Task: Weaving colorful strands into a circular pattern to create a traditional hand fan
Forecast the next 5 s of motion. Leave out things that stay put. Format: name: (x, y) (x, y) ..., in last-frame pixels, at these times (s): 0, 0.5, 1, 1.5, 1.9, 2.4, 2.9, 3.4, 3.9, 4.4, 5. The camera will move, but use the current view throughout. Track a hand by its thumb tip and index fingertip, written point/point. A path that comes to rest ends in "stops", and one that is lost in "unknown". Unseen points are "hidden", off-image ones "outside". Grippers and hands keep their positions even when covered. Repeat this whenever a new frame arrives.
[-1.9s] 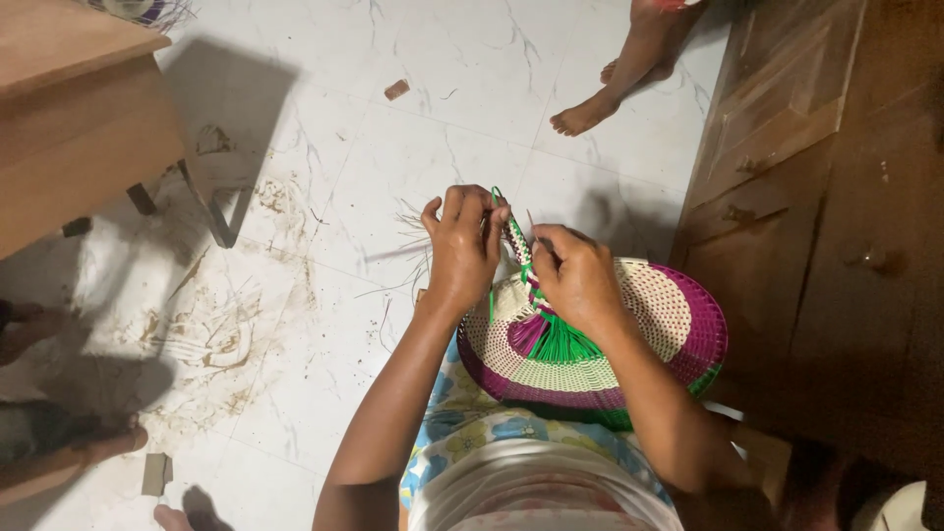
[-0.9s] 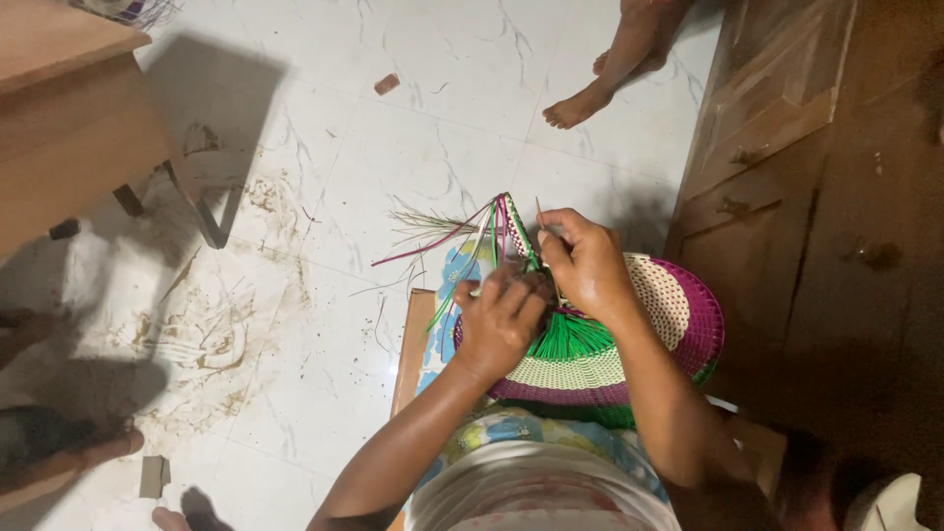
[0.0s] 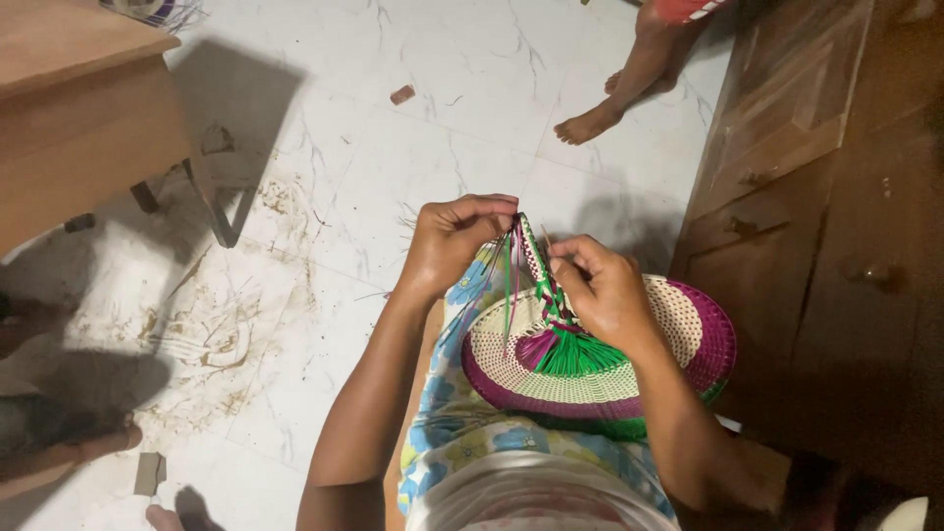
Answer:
woven cream, purple and green hand fan: (593, 339) (591, 342) (526, 332) stops
thin weaving needle: (550, 251) (555, 257) (529, 247) (526, 252) (523, 264) (520, 260) (523, 261) hidden hidden hidden (522, 272)
left hand: (512, 225)/(515, 207) (530, 246)/(518, 219) (502, 205)/(499, 202) (508, 202)/(504, 194) (502, 198)/(500, 199) stops
right hand: (557, 267)/(548, 254) (558, 272)/(550, 260) (532, 249)/(526, 244) (529, 249)/(525, 265) (519, 250)/(521, 268) (510, 250)/(517, 272) (510, 253)/(516, 269) (639, 361)/(608, 381) (647, 432)/(576, 444) (511, 302)/(508, 309) (522, 252)/(519, 269)

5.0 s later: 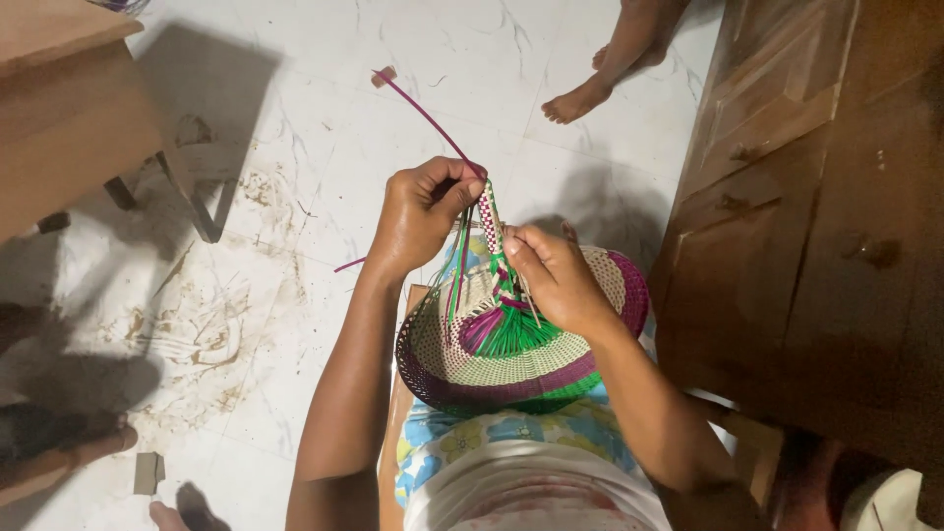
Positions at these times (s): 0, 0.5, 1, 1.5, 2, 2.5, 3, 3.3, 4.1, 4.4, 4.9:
thin weaving needle: (510, 263) (516, 262) (516, 262) (513, 246) (512, 245) (507, 239) (504, 230) stops
left hand: (482, 183)/(480, 184) (481, 183)/(481, 182) (481, 184)/(481, 182) (482, 184)/(480, 182) (481, 184)/(480, 181) (482, 186)/(481, 183) (483, 188)/(483, 185) (484, 186)/(483, 182) (485, 202)/(486, 185) stops
right hand: (510, 242)/(507, 259) (509, 238)/(512, 264) (506, 238)/(513, 263) (506, 234)/(512, 259) (506, 229)/(514, 252) (508, 227)/(514, 244) (504, 229)/(510, 247) (505, 230)/(512, 245) (503, 229)/(512, 248) (500, 219)/(508, 240) (503, 224)/(508, 235)

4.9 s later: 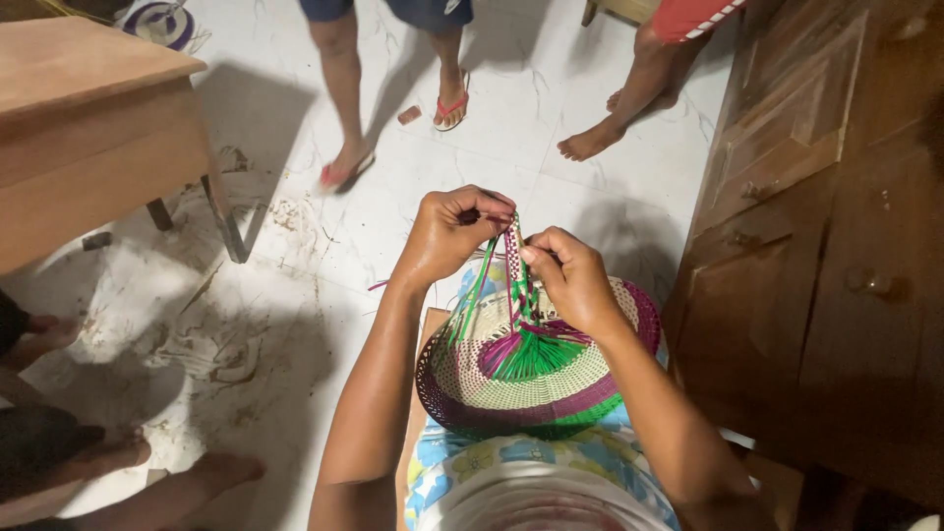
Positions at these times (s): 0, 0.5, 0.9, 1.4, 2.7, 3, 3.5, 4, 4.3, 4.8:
left hand: (510, 226)/(512, 216) (510, 227)/(513, 217) (515, 230)/(515, 214) (583, 382)/(584, 379) (518, 230)/(506, 225) (490, 199)/(482, 204) (489, 203)/(480, 208) (490, 200)/(480, 206) (490, 199)/(482, 206) (494, 208)/(489, 214)
right hand: (525, 252)/(529, 261) (525, 253)/(530, 263) (524, 248)/(531, 266) (530, 249)/(542, 265) (521, 253)/(527, 269) (517, 251)/(526, 273) (516, 255)/(529, 278) stops

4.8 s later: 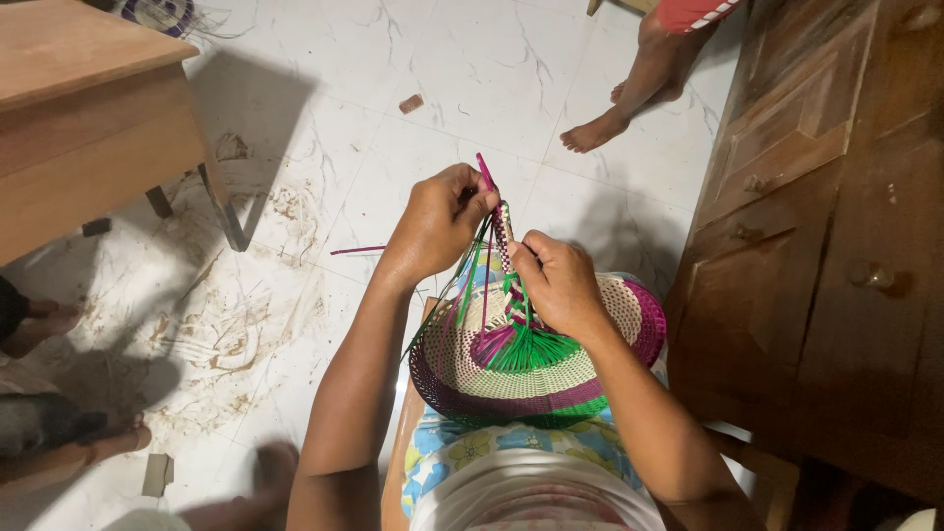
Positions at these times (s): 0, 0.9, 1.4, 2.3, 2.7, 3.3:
thin weaving needle: (510, 239) (510, 241) (508, 243) (509, 242) (511, 242) (535, 256)
right hand: (514, 248)/(526, 271) (514, 247)/(526, 271) (516, 251)/(527, 275) (513, 251)/(527, 275) (514, 252)/(528, 274) (534, 239)/(527, 251)

